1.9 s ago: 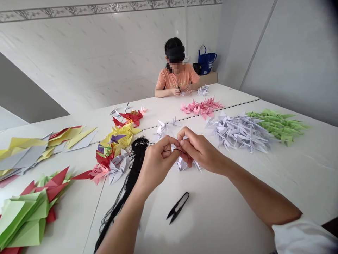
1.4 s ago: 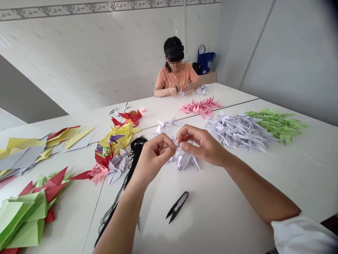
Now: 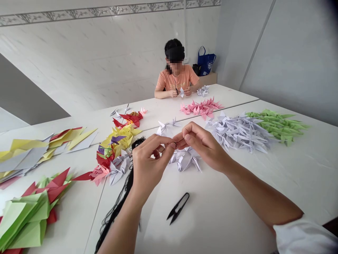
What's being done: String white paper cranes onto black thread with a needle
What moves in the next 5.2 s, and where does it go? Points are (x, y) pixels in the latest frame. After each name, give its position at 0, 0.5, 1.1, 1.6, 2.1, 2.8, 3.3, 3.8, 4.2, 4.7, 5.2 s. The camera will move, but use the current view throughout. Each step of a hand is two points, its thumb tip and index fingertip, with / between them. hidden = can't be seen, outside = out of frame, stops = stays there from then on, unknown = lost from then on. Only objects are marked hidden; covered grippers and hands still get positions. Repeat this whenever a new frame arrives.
needle with black thread: (176, 143) (179, 142) (177, 143) (177, 144) (176, 143) (175, 144) (175, 143) (176, 141) (175, 143) (177, 142) (253, 85)
left hand: (171, 144)/(175, 149) (173, 144)/(177, 144) (173, 144)/(175, 149) (175, 144)/(177, 150) (171, 144)/(172, 150) (170, 143)/(169, 152) (169, 144)/(169, 151) (171, 143)/(171, 149) (171, 144)/(171, 151) (171, 145)/(171, 151) (188, 157)/(193, 162)
right hand: (185, 134)/(185, 142) (186, 133)/(189, 141) (185, 138)/(183, 141) (178, 147)/(174, 151) (173, 161)/(179, 147) (176, 149)/(183, 149) (178, 143)/(183, 149) (181, 142)/(185, 146) (174, 155)/(172, 150) (178, 144)/(183, 147) (260, 79)/(254, 93)

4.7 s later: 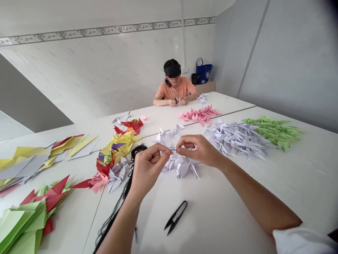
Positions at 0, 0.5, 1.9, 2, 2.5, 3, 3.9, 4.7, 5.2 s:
needle with black thread: (174, 150) (241, 97) (195, 129) (190, 133) (182, 138) (180, 140) (195, 136) (190, 142) (194, 133)
white paper crane: hidden (172, 149) (183, 138) (182, 136) (178, 138) (177, 140) (164, 154) hidden hidden
left hand: (168, 152)/(169, 158) (185, 164)/(191, 169) (184, 129)/(185, 130) (178, 132)/(181, 129) (167, 143)/(169, 143) (167, 144)/(168, 146) (158, 157)/(157, 156) (176, 164)/(182, 163) (178, 157)/(182, 156)
right hand: (175, 151)/(180, 154) (246, 92)/(243, 104) (192, 132)/(200, 135) (189, 138)/(194, 140) (184, 138)/(186, 139) (183, 141)/(184, 141) (199, 137)/(196, 137) (188, 146)/(188, 142) (195, 132)/(192, 133)

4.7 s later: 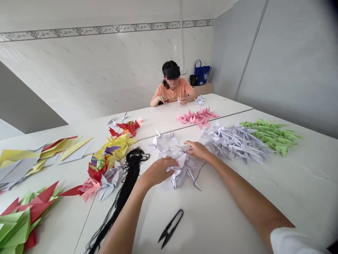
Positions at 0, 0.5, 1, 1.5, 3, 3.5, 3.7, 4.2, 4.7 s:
needle with black thread: (187, 145) (191, 136) (187, 143) (183, 142) (185, 138) (180, 137) (186, 140) (186, 142) (189, 135)
white paper crane: (182, 141) (183, 136) (180, 143) (175, 144) (172, 145) (167, 138) (171, 138) (170, 142) (184, 136)
left hand: (172, 170)/(179, 169) (174, 163)/(178, 161) (170, 147)/(169, 141) (170, 153)/(165, 141) (162, 148)/(160, 139) (156, 141)/(158, 139) (155, 140)/(165, 148) (163, 144)/(164, 161) (159, 151)/(161, 147)
right hand: (185, 150)/(186, 145) (192, 136)/(189, 137) (191, 138)/(183, 138) (183, 142)/(181, 146) (179, 139)/(187, 144) (174, 150)/(173, 134) (178, 139)/(187, 145) (178, 143)/(190, 147) (191, 136)/(189, 137)

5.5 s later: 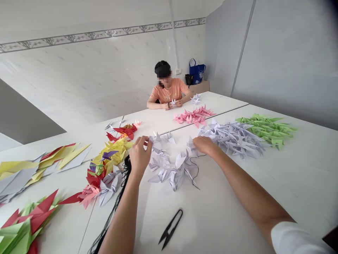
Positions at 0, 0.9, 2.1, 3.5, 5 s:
needle with black thread: (193, 143) (173, 143) (166, 150) (168, 146) hidden
white paper crane: (155, 145) (161, 143) (149, 141) (149, 144) (174, 139)
left hand: (150, 142)/(150, 143) (156, 147)/(159, 147) (157, 148)/(148, 151) (153, 149)/(154, 145) unknown
right hand: (191, 149)/(194, 146) (176, 143)/(175, 140) (167, 153)/(173, 157) (167, 150)/(165, 141) (184, 133)/(183, 133)

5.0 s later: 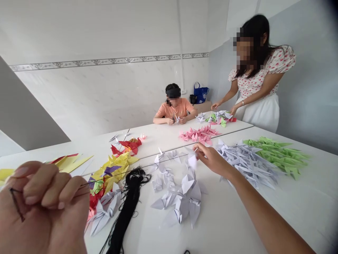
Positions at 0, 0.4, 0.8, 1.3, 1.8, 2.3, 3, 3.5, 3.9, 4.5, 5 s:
needle with black thread: hidden (72, 173) (96, 174) (179, 178) (248, 123) (307, 119) (218, 138) (197, 154) (181, 169) (180, 174) hidden
white paper crane: (192, 161) (189, 185) (189, 185) (189, 185) (189, 185) (189, 185) (189, 185) (189, 185) (189, 185) (189, 185) hidden
white paper crane: (165, 178) (165, 178) (165, 178) hidden hidden hidden (165, 178) (150, 162) (154, 166) (164, 173) (184, 172)
right hand: (195, 153)/(193, 153) (198, 155)/(194, 155) (186, 164)/(182, 164) (182, 180)/(181, 185) (241, 126)/(242, 129) (283, 122)/(284, 127) (224, 137)/(224, 140) (198, 154)/(200, 158) (187, 170)/(188, 177) (187, 173)/(186, 180) (184, 178)/(183, 178)

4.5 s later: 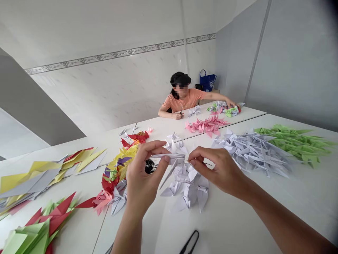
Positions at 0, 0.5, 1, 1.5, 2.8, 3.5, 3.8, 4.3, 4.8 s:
needle with black thread: (186, 162) hidden hidden hidden (193, 157) (191, 158) (190, 159) stops
white paper crane: (170, 161) (190, 159) (183, 157) (181, 157) (180, 158) (180, 159) (180, 159) (176, 157) (178, 158)
left hand: (169, 156)/(165, 144) (183, 167)/(178, 157) (173, 162)/(173, 164) (170, 160)/(169, 163) (171, 160)/(169, 158) (169, 159)/(171, 164) (170, 158)/(171, 163) (167, 157)/(168, 161) (169, 159)/(171, 161)
right hand: (193, 161)/(193, 167) (190, 166)/(190, 165) (188, 163)/(189, 166) stops

